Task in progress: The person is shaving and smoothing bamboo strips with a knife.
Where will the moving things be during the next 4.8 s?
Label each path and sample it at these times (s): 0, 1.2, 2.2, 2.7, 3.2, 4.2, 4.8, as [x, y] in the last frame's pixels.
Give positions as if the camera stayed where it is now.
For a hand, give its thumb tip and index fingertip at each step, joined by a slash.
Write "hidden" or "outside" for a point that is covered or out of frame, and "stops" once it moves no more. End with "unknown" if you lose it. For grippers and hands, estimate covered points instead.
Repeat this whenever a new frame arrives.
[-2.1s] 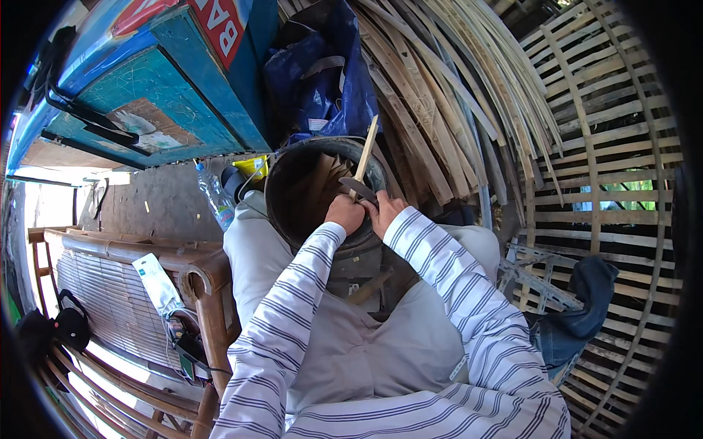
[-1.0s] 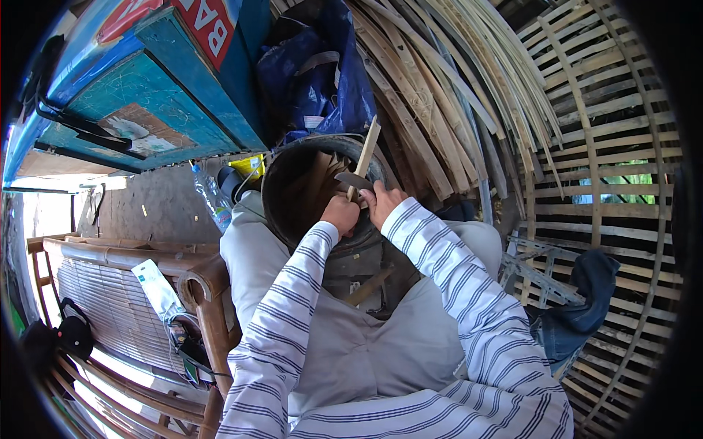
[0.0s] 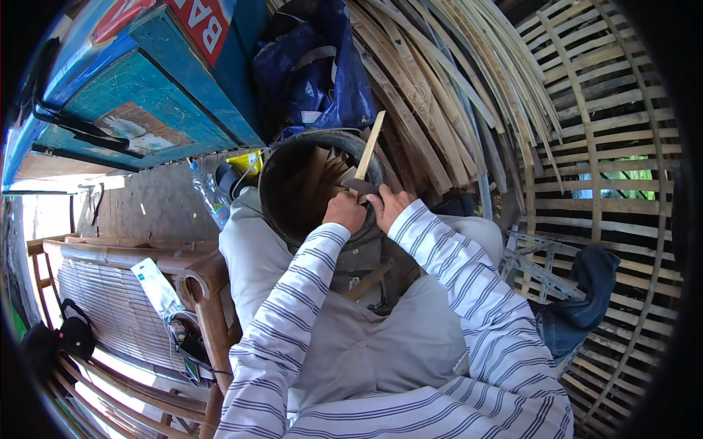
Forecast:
short bamboo strip: [367, 157] [380, 175] [361, 150] [362, 157] [369, 162] [364, 166] [365, 178]
curved knife with wooden handle: [370, 191] [388, 162] [367, 178] [382, 156] [394, 143] [381, 155] [406, 153]
left hand: [355, 203]/[351, 200] [369, 209]/[370, 220] [349, 194]/[346, 194] [352, 197]/[347, 200] [359, 200]/[353, 208] [350, 209]/[345, 214] [347, 218]/[342, 225]
right hand: [369, 194]/[386, 194] [385, 161]/[397, 166] [365, 182]/[380, 185] [382, 158]/[393, 166] [395, 141]/[405, 151] [382, 157]/[395, 163] [413, 143]/[405, 160]

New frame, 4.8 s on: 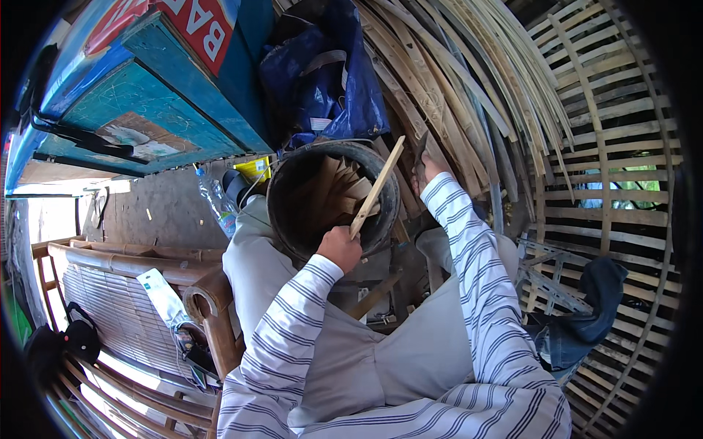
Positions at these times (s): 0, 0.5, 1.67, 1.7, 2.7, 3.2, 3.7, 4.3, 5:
short bamboo strip: [377, 190] [368, 171] [381, 177] [378, 177] [380, 171] [387, 175] [396, 191] [378, 171] [378, 173]
curved knife with wooden handle: [418, 162] [396, 212] [399, 159] [396, 158] [384, 202] [383, 205] [415, 159] [375, 206] [389, 171]
left hand: [358, 232]/[353, 238] [367, 206]/[371, 214] [374, 220]/[370, 226] [373, 220]/[369, 226] [374, 214]/[378, 218] [371, 218]/[366, 218] [380, 232]/[373, 238] [362, 220]/[358, 222] [368, 218]/[363, 221]
right hand: [426, 152]/[418, 170] [399, 214]/[413, 216] [401, 160]/[410, 165] [401, 158]/[410, 164] [385, 206]/[401, 208] [384, 212]/[398, 211] [415, 158]/[422, 166] [376, 210]/[391, 210] [388, 175]/[400, 178]

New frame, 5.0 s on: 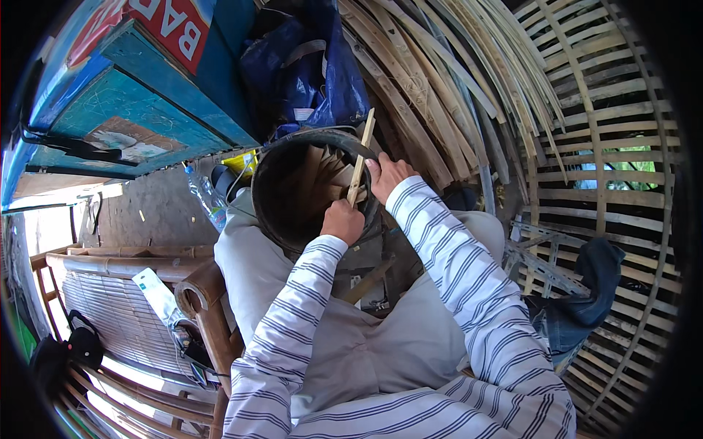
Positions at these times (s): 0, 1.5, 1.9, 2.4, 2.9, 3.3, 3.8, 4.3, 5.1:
short bamboo strip: [360, 160] [358, 157] [360, 155] [365, 158] [368, 167] [358, 163] [356, 160] [360, 160] [363, 181]
curved knife with wooden handle: [371, 157] [385, 181] [366, 192] [368, 178] [396, 133] [400, 149] [376, 186] [369, 172] [402, 129]
left hand: [352, 205]/[348, 209] [351, 198]/[352, 208] [353, 198]/[351, 204] [353, 206]/[351, 208] [360, 211]/[360, 219] [359, 194]/[365, 200] [360, 194]/[364, 198] [365, 199]/[365, 203] [363, 210]/[371, 214]
right hand: [371, 161]/[384, 163] [385, 176]/[382, 199] [362, 194]/[382, 194] [366, 180]/[381, 183] [393, 132]/[400, 145] [395, 149]/[401, 157] [376, 191]/[392, 191] [368, 173]/[383, 176] [402, 132]/[414, 139]

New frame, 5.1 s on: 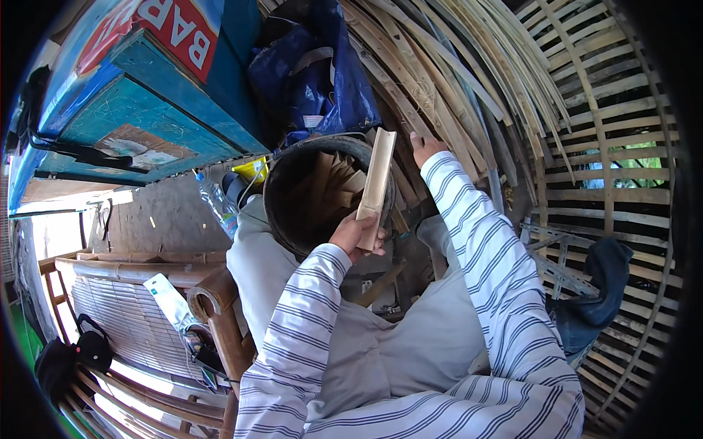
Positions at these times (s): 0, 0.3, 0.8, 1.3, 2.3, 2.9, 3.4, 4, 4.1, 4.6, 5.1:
short bamboo strip: [376, 187] [375, 184] [377, 181] [371, 172] [380, 183] [382, 191] [386, 178] [402, 199] [387, 178] [370, 163] [367, 162]
curved knife with wooden handle: [413, 134] [396, 195] [388, 207] [380, 204] [398, 171] [426, 160] [386, 208] [422, 167] [430, 161] [369, 194] [367, 200]
left hand: [375, 215]/[384, 219] [374, 207]/[378, 209] [380, 213]/[383, 210] [373, 215]/[373, 210] [381, 218]/[381, 223] [381, 229]/[380, 236] [383, 218]/[384, 219] [392, 237]/[393, 245] [383, 220]/[385, 229] [365, 207]/[369, 209] [353, 211]/[352, 194]
right hand: [413, 137]/[424, 145] [397, 197]/[411, 198] [388, 213]/[402, 212] [380, 210]/[393, 209] [398, 173]/[407, 176] [426, 158]/[435, 167] [388, 213]/[403, 212] [423, 167]/[432, 174] [427, 161]/[433, 171] [373, 200]/[386, 197] [370, 207]/[383, 203]

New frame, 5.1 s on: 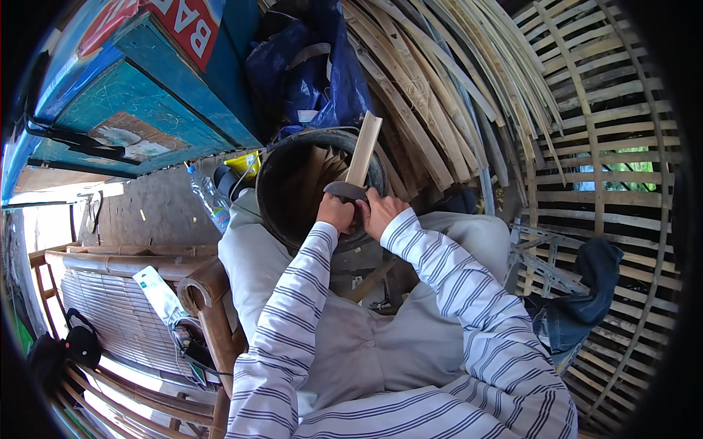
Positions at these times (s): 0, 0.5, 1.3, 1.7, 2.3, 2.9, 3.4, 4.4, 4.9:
short bamboo strip: [361, 157] [358, 157] [363, 159] [371, 166] [375, 168] [367, 161] [361, 164] [372, 179] [367, 176]
curved knife with wooden handle: [360, 194] [365, 180] [366, 201] [386, 167] [384, 173] [366, 195] [367, 179] [413, 152] [374, 187]
left hand: [345, 206]/[345, 188] [354, 207]/[354, 201] [353, 203]/[354, 201] [361, 202]/[355, 206] [363, 205]/[359, 206] [354, 200]/[355, 195] [356, 203]/[354, 211] [355, 217]/[350, 216] [353, 214]/[352, 222]
right hand: [364, 201]/[376, 198] [373, 180]/[388, 184] [371, 211]/[382, 201] [382, 181]/[398, 179] [381, 183]/[395, 182] [371, 205]/[383, 200] [375, 185]/[389, 181] [409, 154]/[421, 155] [375, 191]/[387, 186]

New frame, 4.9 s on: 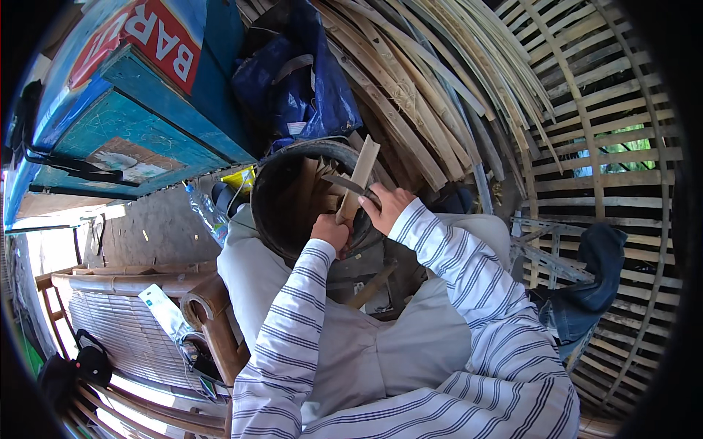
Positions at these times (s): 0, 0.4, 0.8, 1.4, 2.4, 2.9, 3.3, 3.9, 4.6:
short bamboo strip: [358, 182] [364, 186] [350, 163] [364, 167] [365, 171] [356, 168] [369, 170] [331, 209] [309, 162]
curved knife with wooden handle: [365, 193] [395, 152] [370, 192] [382, 171] [410, 171] [393, 157] [389, 152] [356, 211] [397, 171]
left hand: [347, 221]/[347, 229] [353, 225]/[352, 232] [340, 212]/[333, 211] [353, 215]/[348, 213] [342, 223]/[331, 208] [369, 208]/[368, 200] [356, 209]/[355, 202] [308, 216]/[305, 196] [292, 220]/[285, 201]
right hand: [366, 197]/[378, 190] [393, 157]/[406, 159] [372, 198]/[383, 195] [378, 175]/[393, 174] [410, 170]/[401, 185] [372, 178]/[383, 169] [372, 181]/[384, 161] [379, 208]/[369, 195] [409, 184]/[414, 162]

